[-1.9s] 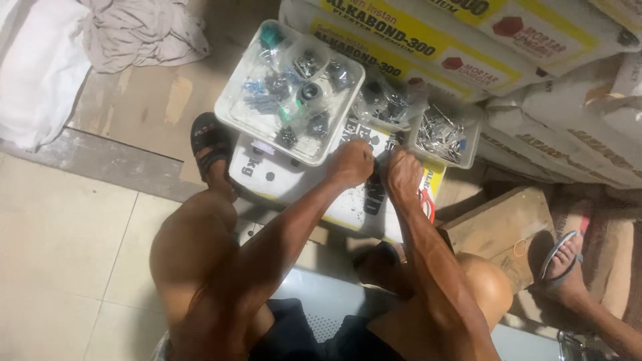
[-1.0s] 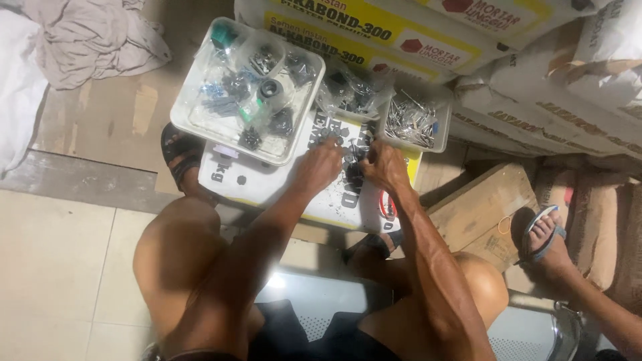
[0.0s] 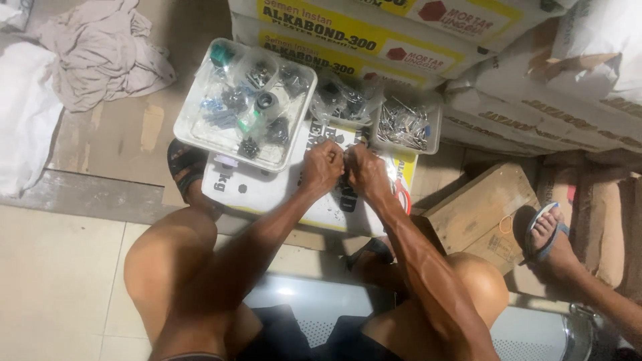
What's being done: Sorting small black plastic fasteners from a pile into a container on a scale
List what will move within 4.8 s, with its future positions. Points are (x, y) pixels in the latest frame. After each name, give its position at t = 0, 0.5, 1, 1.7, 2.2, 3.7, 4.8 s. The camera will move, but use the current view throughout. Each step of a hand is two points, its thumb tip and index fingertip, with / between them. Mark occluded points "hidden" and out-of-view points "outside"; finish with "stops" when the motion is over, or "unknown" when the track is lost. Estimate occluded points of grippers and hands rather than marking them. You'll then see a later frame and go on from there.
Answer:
small metal screw: (345, 151) (355, 142) (354, 140) (356, 141) hidden hidden hidden
left hand: (340, 153)/(344, 154) (344, 137)/(348, 136) (347, 139)/(350, 138) (360, 137)/(357, 138) (340, 153)/(343, 157) (328, 161)/(330, 158) (335, 160)/(336, 157)
right hand: (348, 166)/(354, 162) (362, 142)/(357, 138) (354, 151)/(357, 133) (357, 153)/(361, 138) (369, 173)/(368, 165) (348, 154)/(351, 154) (348, 168)/(346, 164)

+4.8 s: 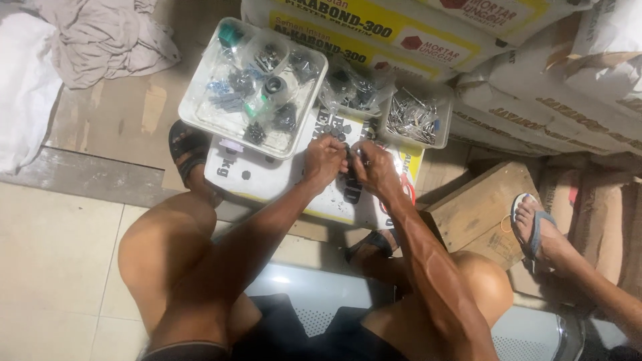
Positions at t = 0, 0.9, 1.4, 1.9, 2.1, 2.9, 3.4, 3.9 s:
small metal screw: (351, 149) (364, 142) hidden hidden hidden hidden hidden hidden
small metal screw: hidden hidden hidden hidden hidden hidden (371, 165) (364, 152)
left hand: (343, 151)/(344, 148) (353, 143)/(359, 143) (340, 162)/(342, 168) (330, 155)/(332, 155) (344, 166)/(343, 160) (339, 152)/(337, 160) (351, 152)/(349, 147) (354, 141)/(353, 138)
right hand: (356, 159)/(354, 155) (366, 146)/(363, 138) (380, 158)/(377, 154) (366, 165)/(372, 164) (364, 167)/(369, 166) (385, 182)/(382, 177) (374, 172)/(371, 163) (368, 158)/(365, 151)

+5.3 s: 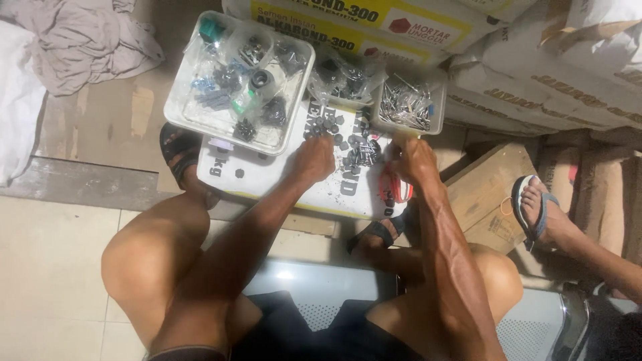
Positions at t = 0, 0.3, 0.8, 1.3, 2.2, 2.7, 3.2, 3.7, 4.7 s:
left hand: (329, 155)/(331, 154) (323, 159)/(324, 163) (329, 148)/(328, 153) (325, 142)/(330, 149) (353, 141)/(359, 142) (342, 152)/(342, 155) (314, 170)/(317, 166) (326, 169)/(325, 166) (341, 142)/(345, 135)
right hand: (394, 168)/(393, 162) (392, 166)/(396, 165) (383, 159)/(386, 158) (366, 158)/(363, 151) (361, 149)/(362, 145) (371, 159)/(376, 159) (381, 178)/(380, 168) (384, 177)/(376, 169) (369, 154)/(370, 138)

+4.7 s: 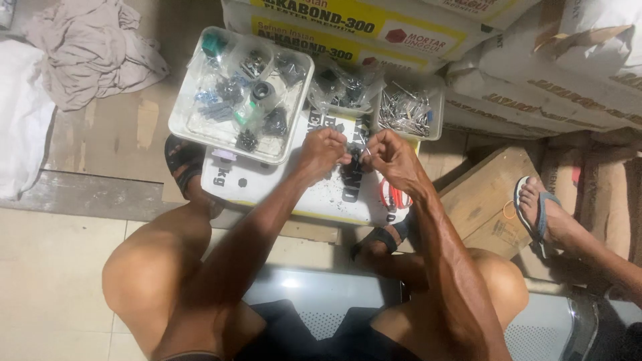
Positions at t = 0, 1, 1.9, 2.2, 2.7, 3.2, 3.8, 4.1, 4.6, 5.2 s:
small metal screw: (367, 150) (347, 158) (376, 152) hidden hidden hidden hidden hidden hidden hidden
small metal screw: hidden hidden hidden hidden hidden hidden (376, 159) (361, 156) stops
left hand: (340, 149)/(343, 142) (341, 141)/(339, 141) (367, 158)/(374, 151) (327, 179)/(326, 173) (303, 184)/(305, 187) (323, 178)/(324, 182) (339, 163)/(338, 167) (337, 147)/(340, 139) (339, 149)/(342, 145) (350, 157)/(353, 156)
right hand: (367, 160)/(368, 145) (351, 166)/(351, 158) (382, 156)/(392, 153) (397, 172)/(398, 172) (398, 171)/(393, 174) (385, 169)/(376, 170) (382, 163)/(378, 158) (362, 163)/(363, 154) (359, 164)/(357, 155) (358, 162)/(358, 157)

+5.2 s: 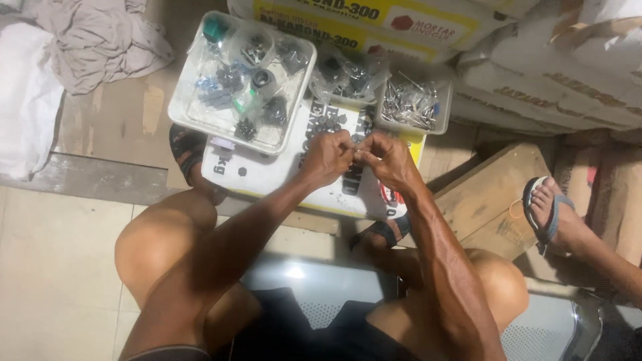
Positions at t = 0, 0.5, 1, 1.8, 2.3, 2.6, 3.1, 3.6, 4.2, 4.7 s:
left hand: (351, 150)/(354, 148) (350, 162)/(356, 155) (342, 157)/(342, 154) (341, 163)/(347, 166) (344, 164)/(343, 171) (345, 150)/(341, 151) (344, 152)/(338, 153) (320, 147)/(319, 154) (334, 167)/(340, 158) (331, 165)/(337, 157)
right hand: (358, 155)/(358, 150) (384, 180)/(385, 171) (364, 170)/(362, 164) (362, 156)/(360, 148) (356, 167)/(352, 162) (365, 154)/(359, 146) (350, 165)/(351, 160) (365, 163)/(365, 158) (368, 155)/(366, 151) (356, 158)/(360, 151)

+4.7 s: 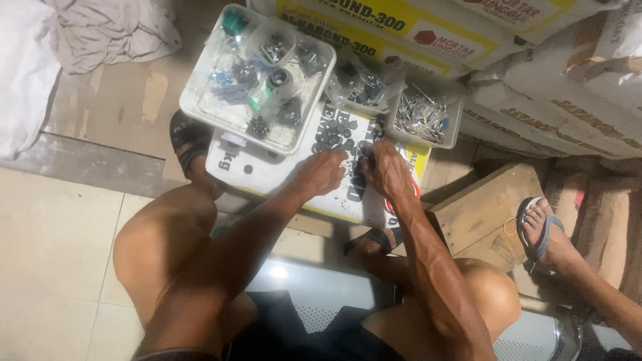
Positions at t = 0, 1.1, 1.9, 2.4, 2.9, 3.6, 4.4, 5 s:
left hand: (340, 169)/(346, 161) (352, 163)/(351, 170) (357, 156)/(355, 155) (354, 160)/(353, 157) (358, 161)/(355, 158) (337, 158)/(335, 163) (361, 150)/(360, 154) (385, 143)/(374, 135)
right hand: (364, 164)/(369, 158) (370, 162)/(366, 159) (363, 150)/(367, 148) (360, 159)/(363, 158) (368, 166)/(368, 165) (376, 178)/(375, 167) (383, 147)/(383, 140) (386, 145)/(385, 142)

